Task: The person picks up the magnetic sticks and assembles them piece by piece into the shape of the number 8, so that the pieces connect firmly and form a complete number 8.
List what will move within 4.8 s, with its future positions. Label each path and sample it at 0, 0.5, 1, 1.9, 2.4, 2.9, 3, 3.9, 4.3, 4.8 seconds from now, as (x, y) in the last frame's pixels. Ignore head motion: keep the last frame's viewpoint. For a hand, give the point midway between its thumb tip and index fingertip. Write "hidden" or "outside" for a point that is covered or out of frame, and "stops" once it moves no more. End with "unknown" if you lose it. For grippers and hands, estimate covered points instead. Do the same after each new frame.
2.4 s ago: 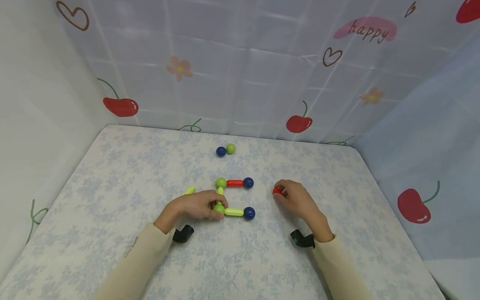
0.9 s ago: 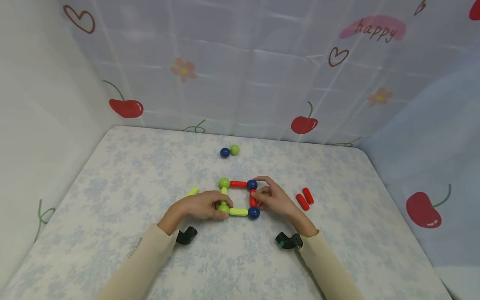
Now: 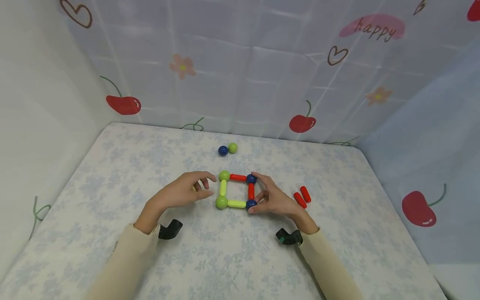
lime green magnetic stick: (189, 192) (189, 192) (188, 193) (215, 214) stops
left hand: (217, 189) (198, 195) (195, 195) (219, 215) (223, 217) (217, 201) (217, 192) (237, 146) stops

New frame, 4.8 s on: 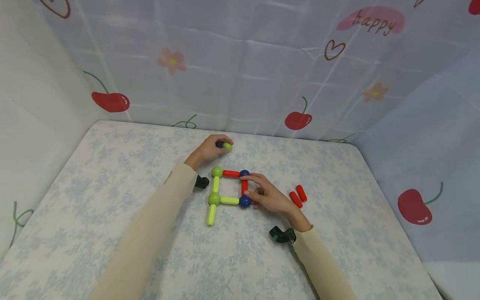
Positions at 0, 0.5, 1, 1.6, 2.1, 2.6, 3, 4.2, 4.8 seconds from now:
lime green magnetic ball: (227, 147) (236, 138) (219, 171) (201, 224) (202, 233) (204, 233) (206, 233) stops
left hand: (233, 147) (242, 141) (226, 173) (207, 227) (213, 229) (215, 232) stops
right hand: (245, 187) (246, 187) (245, 187) (245, 187) (244, 187) (245, 187) (245, 187) (259, 182) (289, 194)

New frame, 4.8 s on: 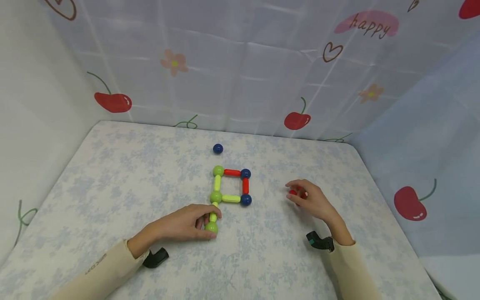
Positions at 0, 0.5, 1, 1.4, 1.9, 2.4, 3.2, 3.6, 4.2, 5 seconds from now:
red magnetic stick: (295, 195) (295, 198) (288, 199) (265, 210) (238, 223) (232, 230) stops
right hand: (290, 192) (292, 195) (284, 199) (259, 210) (234, 225) (228, 232) (227, 232) (228, 228) (237, 175) (220, 152)

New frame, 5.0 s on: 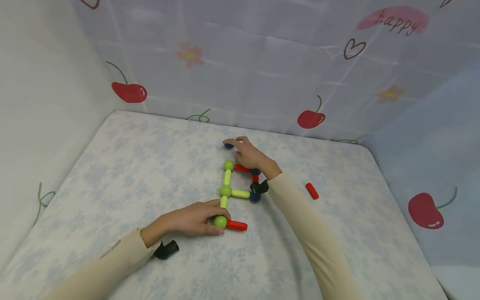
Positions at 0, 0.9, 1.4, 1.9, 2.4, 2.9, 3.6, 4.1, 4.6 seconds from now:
dark blue magnetic ball: (229, 144) (244, 147) (264, 168) (261, 205) (257, 224) (255, 226) stops
red magnetic stick: (312, 191) (312, 191) (312, 191) (312, 191) (312, 191) (312, 191) (311, 191) (311, 192) (293, 194)
right hand: (232, 147) (241, 150) (259, 172) (260, 209) (255, 228) (254, 229) (283, 196) (305, 191) (290, 197)

